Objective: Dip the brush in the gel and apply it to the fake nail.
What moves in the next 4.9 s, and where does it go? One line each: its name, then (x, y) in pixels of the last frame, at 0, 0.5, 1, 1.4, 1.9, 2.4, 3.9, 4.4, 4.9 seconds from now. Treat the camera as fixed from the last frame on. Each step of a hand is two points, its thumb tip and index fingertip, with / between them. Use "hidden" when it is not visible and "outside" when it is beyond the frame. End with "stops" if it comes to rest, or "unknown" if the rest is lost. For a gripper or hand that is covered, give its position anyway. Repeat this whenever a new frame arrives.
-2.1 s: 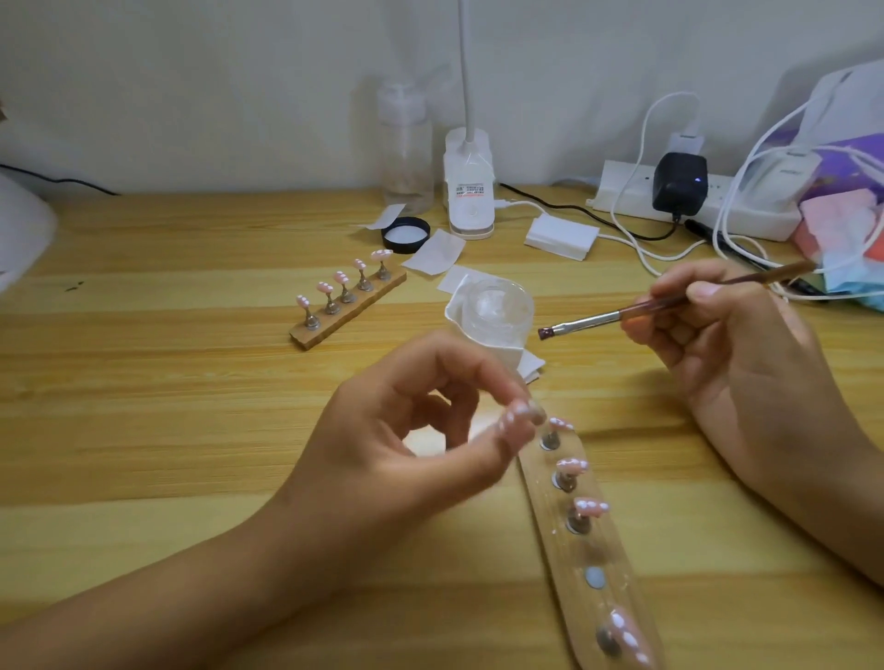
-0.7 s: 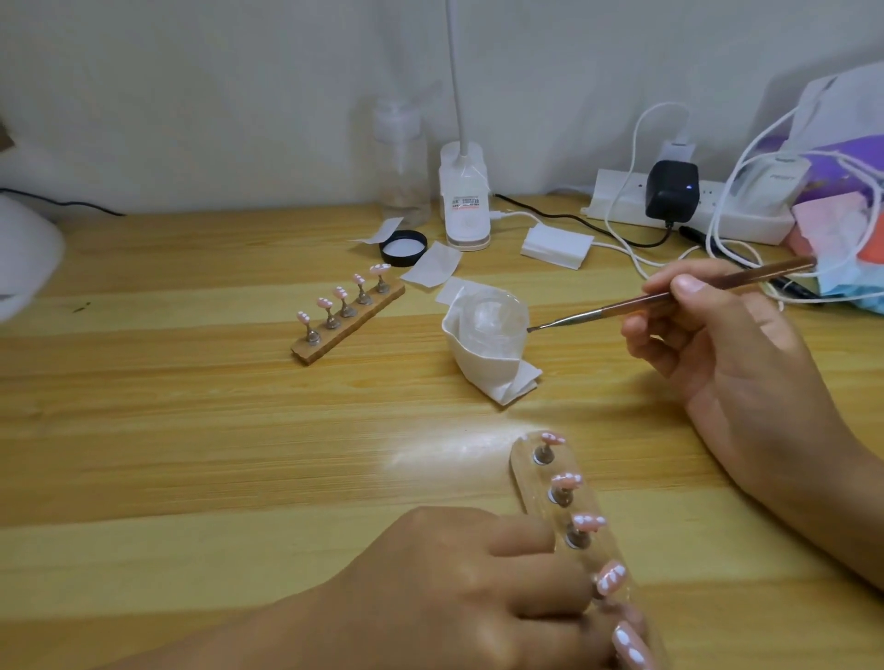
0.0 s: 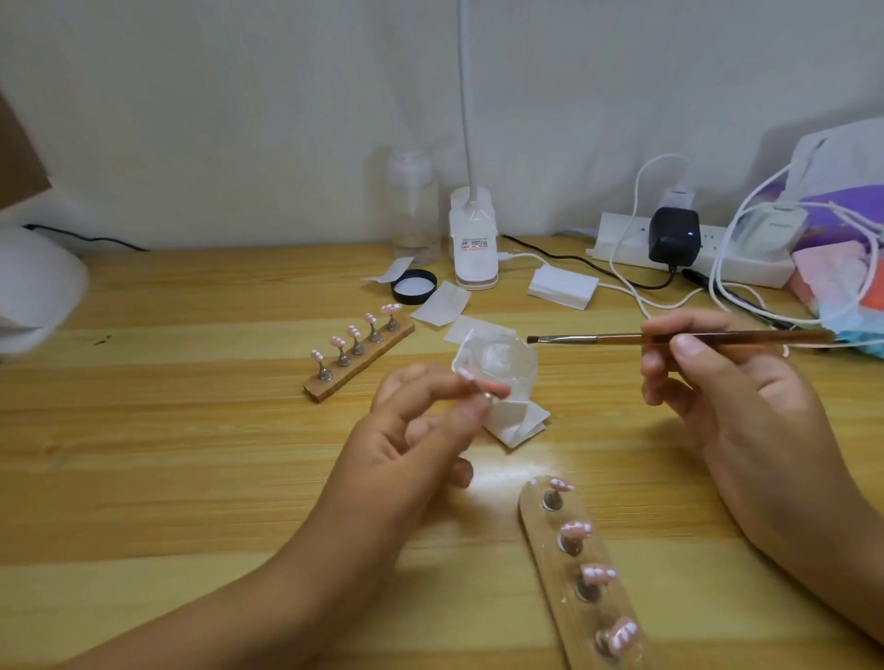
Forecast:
brown-handled nail brush: hidden (685, 338) (656, 382) (635, 403) (687, 368) (687, 359) (659, 374) (679, 368) (669, 375)
translucent gel jar wrapped in tissue: (499, 367) (499, 367) (521, 384) (528, 391) (503, 373) (495, 368) stops
pink dotted fake nail on metal peg: hidden (415, 343) (464, 356) (480, 367) (444, 344) (436, 340) (517, 442) stops

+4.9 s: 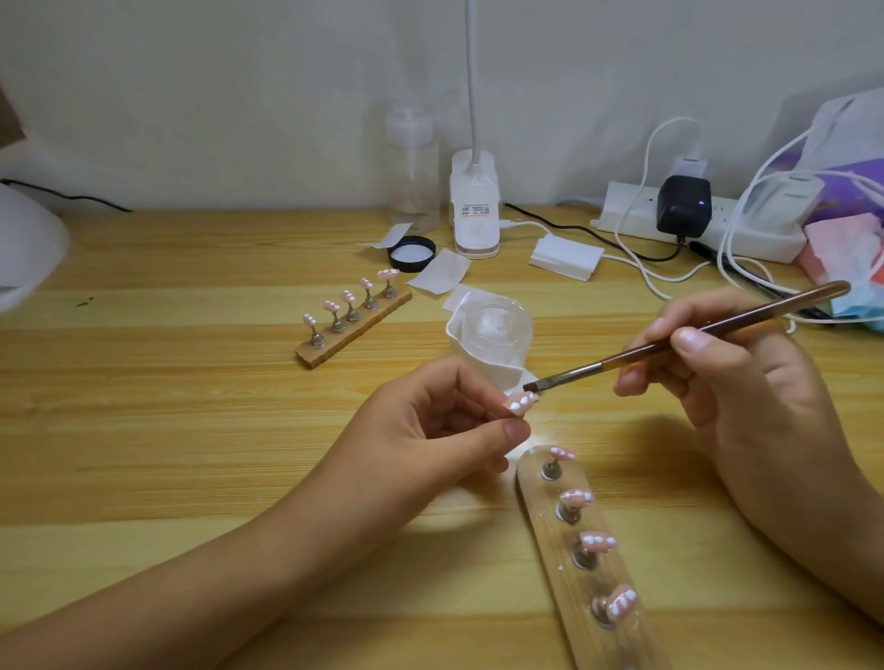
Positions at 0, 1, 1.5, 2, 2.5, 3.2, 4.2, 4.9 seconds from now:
brown-handled nail brush: (680, 340) (682, 335) (672, 352) (689, 342) (699, 333) (689, 342) (651, 346) (671, 343)
pink dotted fake nail on metal peg: (521, 402) (532, 415) (535, 427) (532, 428) (532, 402) (522, 396) (520, 402) (523, 405)
left hand: (529, 439)/(516, 424) (529, 430)/(538, 433) (532, 447)/(533, 437) (526, 442)/(523, 439) (524, 418)/(541, 411) (519, 432)/(534, 428) (523, 434)/(528, 420) (526, 430)/(530, 420)
right hand: (686, 335)/(661, 330) (685, 323)/(682, 327) (673, 335)/(666, 349) (686, 331)/(679, 336) (703, 323)/(684, 318) (681, 336)/(660, 327) (642, 329)/(647, 338) (677, 340)/(664, 335)

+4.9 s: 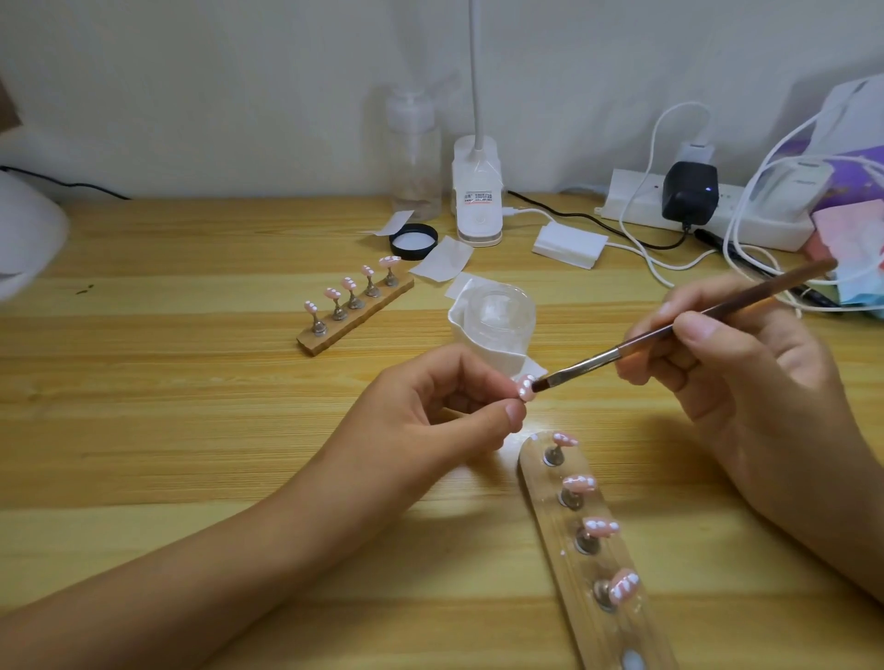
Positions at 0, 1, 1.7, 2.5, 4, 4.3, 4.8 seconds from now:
brown-handled nail brush: (677, 327) (681, 338) (685, 347) (706, 299) (717, 305) (718, 302) (696, 306)
translucent gel jar wrapped in tissue: (495, 322) (495, 322) (495, 322) (504, 323) (512, 328) (512, 326) (501, 323)
pink dotted fake nail on metal peg: (526, 391) (536, 409) (535, 398) (435, 303) (453, 318) (453, 318) (517, 365)
left hand: (529, 416)/(533, 406) (530, 420)/(544, 423) (528, 403)/(551, 412) (465, 320)/(461, 325) (465, 340)/(476, 340) (461, 339)/(472, 336) (509, 385)/(536, 377)
right hand: (683, 325)/(670, 319) (681, 349)/(662, 336) (678, 355)/(673, 358) (700, 303)/(690, 277) (742, 299)/(717, 310) (747, 295)/(727, 306) (729, 292)/(704, 298)

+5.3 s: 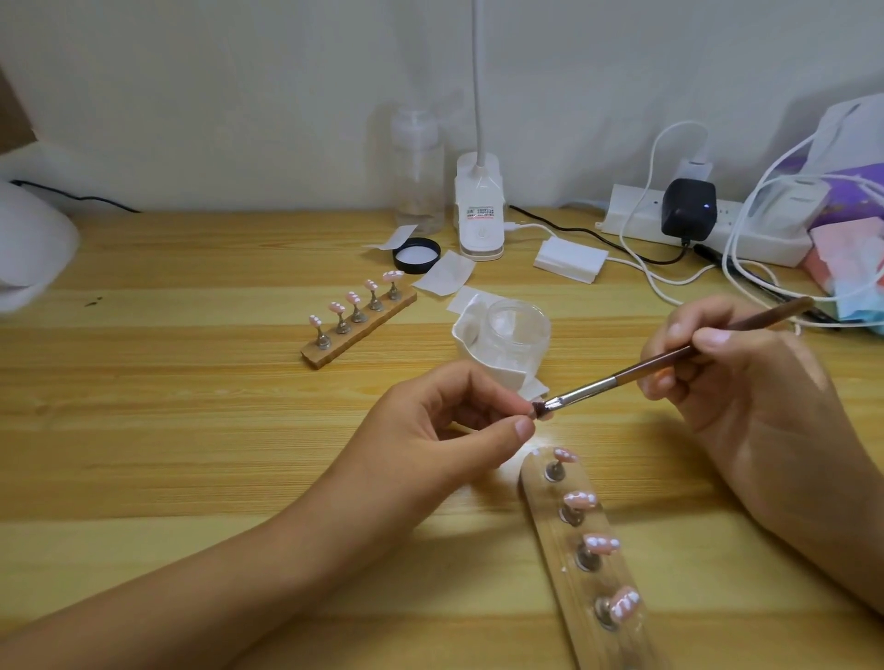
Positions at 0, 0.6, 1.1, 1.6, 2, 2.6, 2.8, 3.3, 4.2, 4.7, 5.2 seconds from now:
brown-handled nail brush: (670, 358) (667, 354) (677, 351) (684, 355) (700, 332) (661, 346) (666, 337) (674, 348) (666, 345) (666, 342) (684, 322)
pink dotted fake nail on metal peg: (539, 410) (540, 413) (541, 409) (531, 397) (527, 391) (538, 401) (535, 399) (543, 420) (544, 423) (539, 413) (535, 410)
left hand: (533, 430)/(538, 422) (534, 431)/(539, 425) (539, 433)/(541, 428) (533, 429)/(530, 421) (529, 422)/(531, 414) (552, 435)/(538, 425) (538, 429)/(538, 420) (542, 441)/(543, 433) (540, 443)/(538, 439) (536, 437)/(532, 433) (562, 451)/(546, 430)
right hand: (688, 341)/(681, 352) (678, 335)/(676, 348) (688, 334)/(681, 344) (693, 345)/(683, 350) (705, 328)/(691, 326) (674, 323)/(670, 331) (670, 314)/(674, 319) (675, 318)/(683, 338) (690, 318)/(678, 331) (672, 314)/(669, 322) (692, 295)/(696, 313)

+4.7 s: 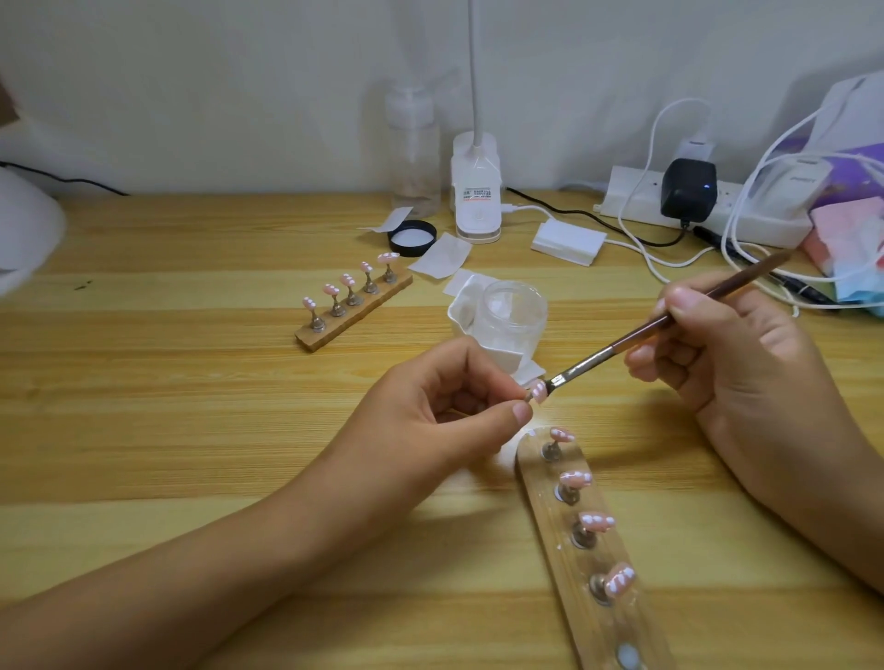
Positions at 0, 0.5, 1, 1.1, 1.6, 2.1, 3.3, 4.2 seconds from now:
brown-handled nail brush: (664, 321) (683, 301) (676, 307) (677, 306) (681, 292) (700, 276) (702, 303) (692, 293)
pink dotted fake nail on metal peg: (536, 392) (531, 389) outside outside (648, 659) stops
pink dotted fake nail on metal peg: (557, 442) (557, 442) (557, 442) (557, 442) (560, 441) (449, 302) (481, 314) (491, 338)
left hand: (533, 416)/(528, 411) (558, 428)/(543, 407) (678, 644)/(634, 640) (656, 635)/(625, 631) (568, 459)/(567, 432) (491, 331)/(470, 317) (495, 337)/(499, 332) (498, 367)/(503, 361)
right hand: (670, 293)/(667, 300) (691, 274)/(694, 291) (686, 276)/(679, 294) (691, 275)/(681, 291) (707, 271)/(683, 276) (694, 291)/(680, 268) (689, 296)/(655, 316) (706, 290)/(674, 288)

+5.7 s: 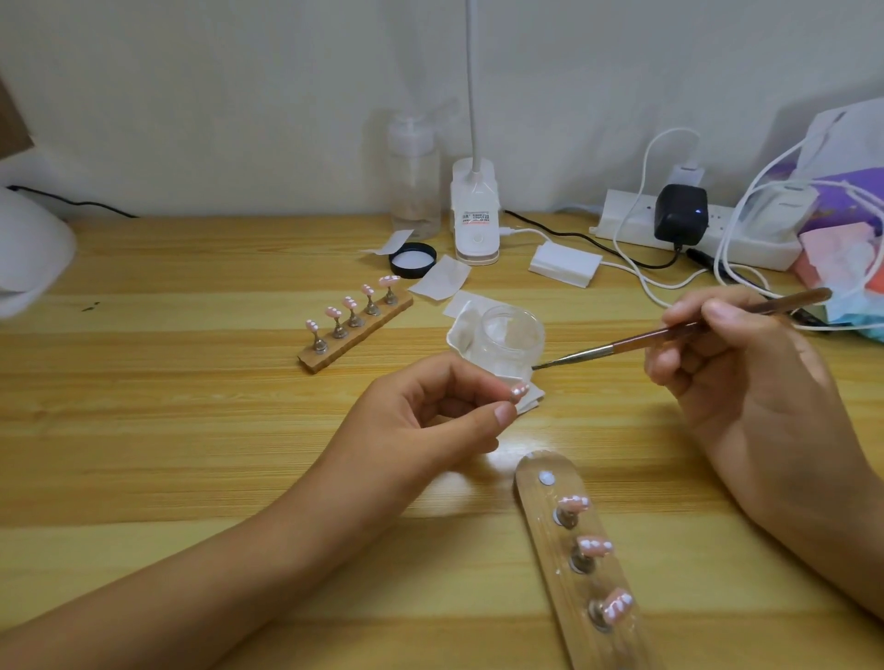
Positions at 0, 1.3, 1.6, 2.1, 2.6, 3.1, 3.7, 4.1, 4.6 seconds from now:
brown-handled nail brush: (680, 330) (663, 322) (660, 325) (661, 324) (685, 316) (666, 318) (643, 346) (638, 352) (640, 369)
translucent gel jar wrapped in tissue: (499, 343) (499, 343) (499, 343) (499, 343) (499, 343) (499, 343) (519, 352) (517, 356) (524, 366)
pink dotted fake nail on metal peg: (517, 395) (546, 444) (554, 464) stops
pink dotted fake nail on metal peg: (569, 510) (569, 510) (569, 510) (574, 510) (501, 393) (423, 334) (454, 343) (467, 354) (469, 356)
left hand: (531, 417)/(525, 405) (549, 457)/(555, 448) (553, 474)/(569, 465) (591, 531)/(566, 504) (518, 429)/(506, 422) (449, 339)/(449, 334) (467, 355)/(471, 352) (492, 363)/(487, 364) (487, 362)/(505, 351)
right hand: (697, 308)/(682, 323) (692, 298)/(659, 318) (689, 299)/(657, 317) (685, 299)/(651, 317) (706, 301)/(679, 307) (672, 322)/(640, 310) (650, 339)/(591, 349) (658, 335)/(597, 345) (640, 359)/(595, 373)

